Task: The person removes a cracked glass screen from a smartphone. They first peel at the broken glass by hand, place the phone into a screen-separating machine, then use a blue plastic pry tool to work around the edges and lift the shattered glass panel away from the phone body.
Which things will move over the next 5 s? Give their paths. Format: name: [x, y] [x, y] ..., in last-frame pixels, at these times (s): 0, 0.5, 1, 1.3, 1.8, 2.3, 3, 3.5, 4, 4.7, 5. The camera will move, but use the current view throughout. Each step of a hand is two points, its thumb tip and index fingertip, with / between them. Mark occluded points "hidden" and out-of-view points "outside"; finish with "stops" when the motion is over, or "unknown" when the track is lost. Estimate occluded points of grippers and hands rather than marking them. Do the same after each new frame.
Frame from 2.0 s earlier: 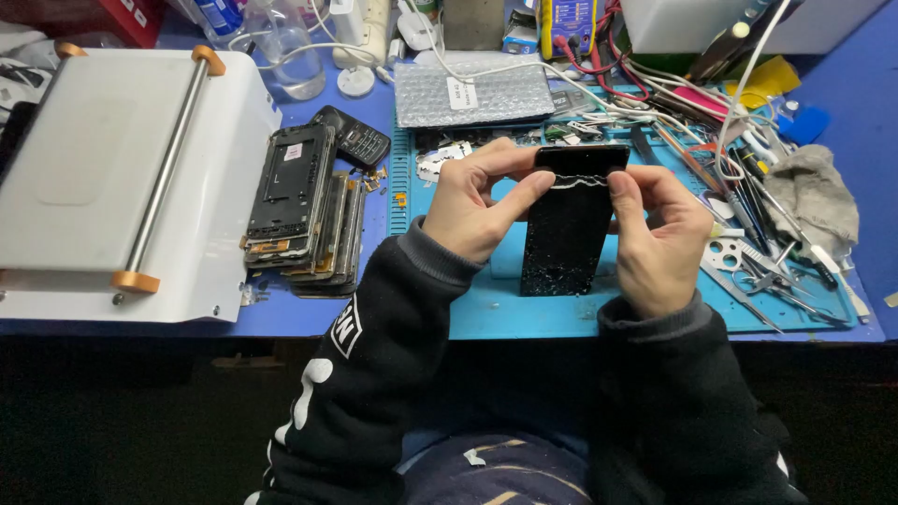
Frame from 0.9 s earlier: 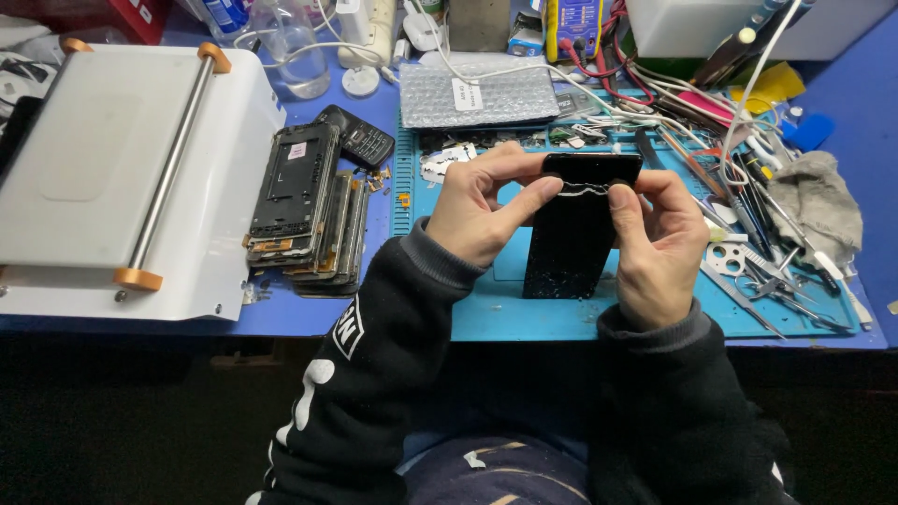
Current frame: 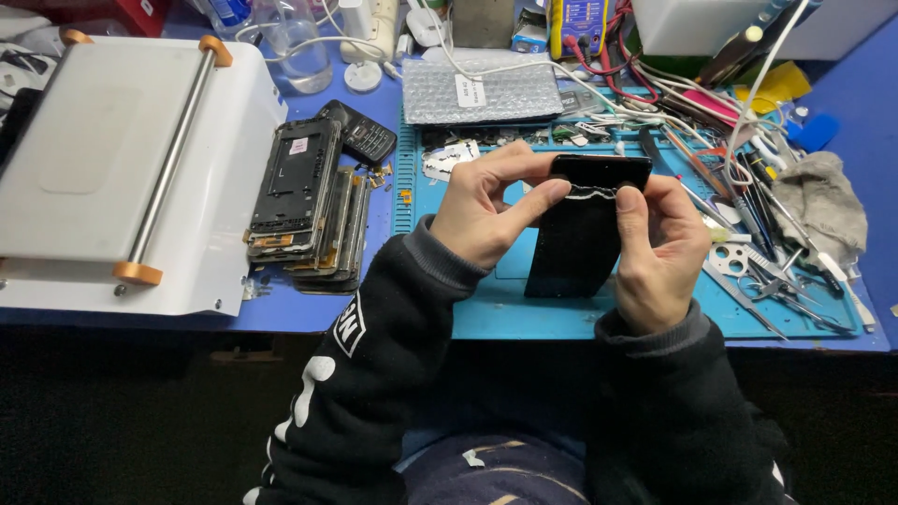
cracked black smartphone screen: [579, 231] [577, 230] [574, 229] [576, 229] [573, 230] [571, 227] [572, 228] [573, 231] [573, 230] [627, 244] [602, 251]
left hand: [562, 192]/[573, 164] [559, 189]/[566, 165] [554, 185]/[563, 162] [559, 188]/[567, 161] [556, 189]/[564, 164] [552, 182]/[561, 158] [553, 182]/[565, 159] [550, 180]/[564, 159] [554, 187]/[565, 158] [538, 176]/[562, 174] [576, 206]/[581, 193]
right hand: [624, 191]/[622, 189] [633, 189]/[618, 217] [613, 204]/[605, 189] [618, 180]/[608, 187] [635, 191]/[610, 183] [595, 203]/[596, 181] [607, 197]/[603, 182] [600, 193]/[600, 187] [601, 185]/[601, 184] [668, 193]/[671, 205] [635, 203]/[638, 202]

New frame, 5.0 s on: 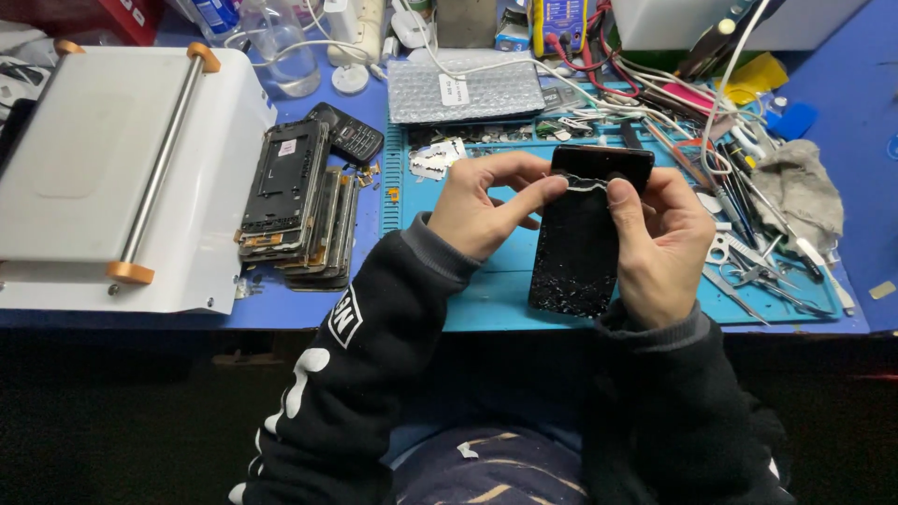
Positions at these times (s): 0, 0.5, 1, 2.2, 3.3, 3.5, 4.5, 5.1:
cracked black smartphone screen: [585, 233] [576, 237] [627, 239] [772, 350] [276, 388] [278, 399] [86, 177] [66, 194]
left hand: [558, 189]/[563, 177] [552, 192]/[540, 187] [496, 206]/[523, 167] [716, 459]/[726, 431] [129, 373]/[161, 335] [107, 403]/[133, 336] outside [48, 284]/[28, 213]
right hand: [616, 185]/[619, 184] [614, 188]/[616, 192] [681, 182]/[676, 174] [844, 298]/[821, 270] [350, 405]/[344, 347] [264, 423]/[278, 347] [91, 154]/[68, 78] [114, 178]/[91, 102]

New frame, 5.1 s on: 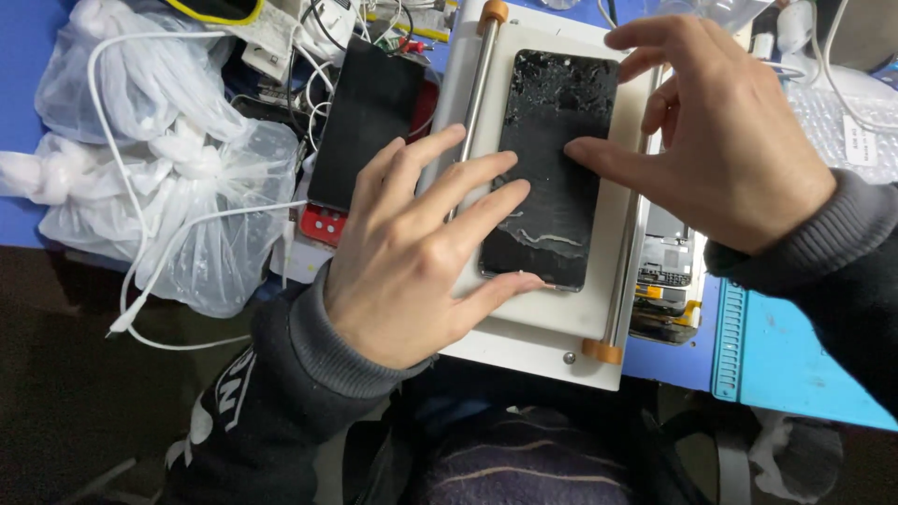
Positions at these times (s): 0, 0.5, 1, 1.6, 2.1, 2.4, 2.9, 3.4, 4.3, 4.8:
cracked black smartphone screen: [549, 171] [547, 183] [542, 179] [559, 178] [601, 191] [605, 190] [542, 172] [528, 177] hidden hidden
left hand: [527, 296]/[514, 193] [533, 274]/[510, 206] [537, 253]/[560, 138] [545, 308]/[588, 216] [563, 219]/[570, 115] [603, 133]/[642, 47] [570, 88]/outside [524, 204]/[532, 163] [440, 302]/[478, 278] [423, 419]/[434, 399]
right hand: [586, 154]/[622, 43] [589, 167]/[593, 118] [579, 160]/[592, 91] [577, 114]/[597, 52] [696, 95]/[711, 52] [651, 81]/[673, 13] [573, 144]/[584, 48] [557, 150]/[567, 56] unknown

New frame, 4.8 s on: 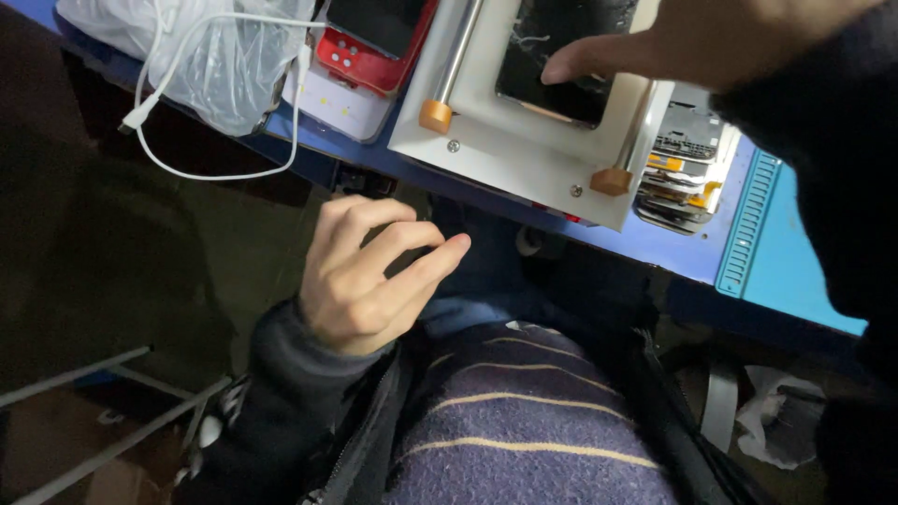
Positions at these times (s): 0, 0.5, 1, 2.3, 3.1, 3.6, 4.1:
cracked black smartphone screen: hidden [581, 7] outside outside outside outside [565, 13]
left hand: [450, 264]/[466, 238] [553, 196]/[555, 142] [615, 229]/[557, 41] [614, 140]/[529, 37] [586, 104]/outside [524, 57]/outside [485, 81]/outside

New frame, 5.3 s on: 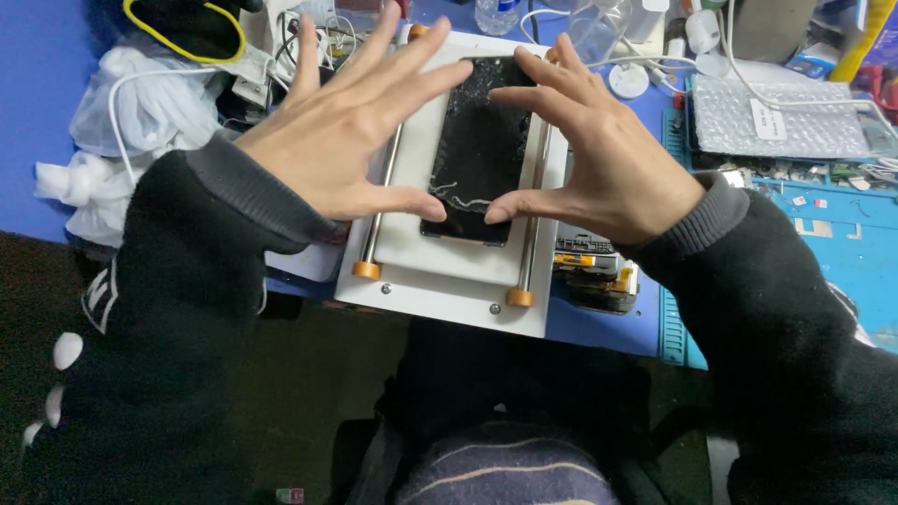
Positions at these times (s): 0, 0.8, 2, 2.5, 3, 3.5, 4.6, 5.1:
cracked black smartphone screen: [481, 150] [468, 108] [597, 164] [648, 127] [644, 117] [617, 108] [451, 146] [455, 161]
left hand: [435, 222]/[450, 71] [456, 130]/[470, 75] [540, 157]/[592, 59] [504, 181]/[510, 168] [383, 200]/[394, 141] [475, 205]/[496, 175] [419, 331]/[391, 241] [427, 356]/[389, 290]
right hand: [502, 227]/[497, 103] [489, 219]/[478, 81] [653, 242]/[612, 91] [730, 142]/[636, 61] [745, 104]/[638, 49] [653, 84]/[589, 58] [487, 117]/[481, 50] [486, 139]/[494, 66]

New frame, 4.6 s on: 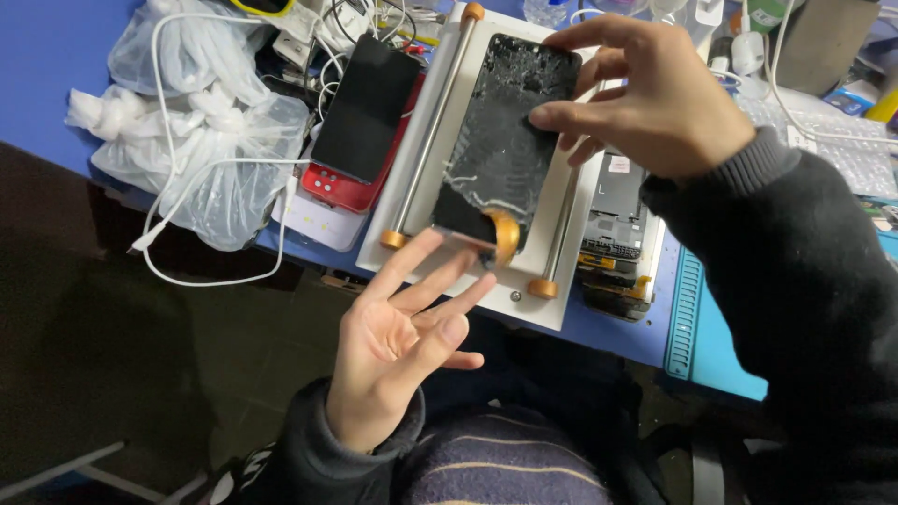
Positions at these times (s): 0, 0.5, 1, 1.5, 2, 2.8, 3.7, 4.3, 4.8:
cracked black smartphone screen: [505, 143] [500, 159] [502, 157] [505, 154] [503, 155] [502, 151] [519, 155] [511, 158] [511, 154]
left hand: [453, 319]/[431, 229] [457, 345]/[424, 276] [517, 262]/[522, 221] [497, 351]/[511, 321] [470, 359]/[497, 325] [504, 379]/[500, 277] [501, 177]/[471, 149] [475, 161]/[481, 129] [478, 201]/[478, 175]
right hand: [544, 119]/[545, 53] [535, 141]/[552, 71] [541, 125]/[517, 117] [501, 192]/[507, 117] [504, 196]/[490, 130] [498, 199]/[488, 130] [579, 145]/[577, 100] [564, 233]/[546, 200] [549, 261]/[525, 219]

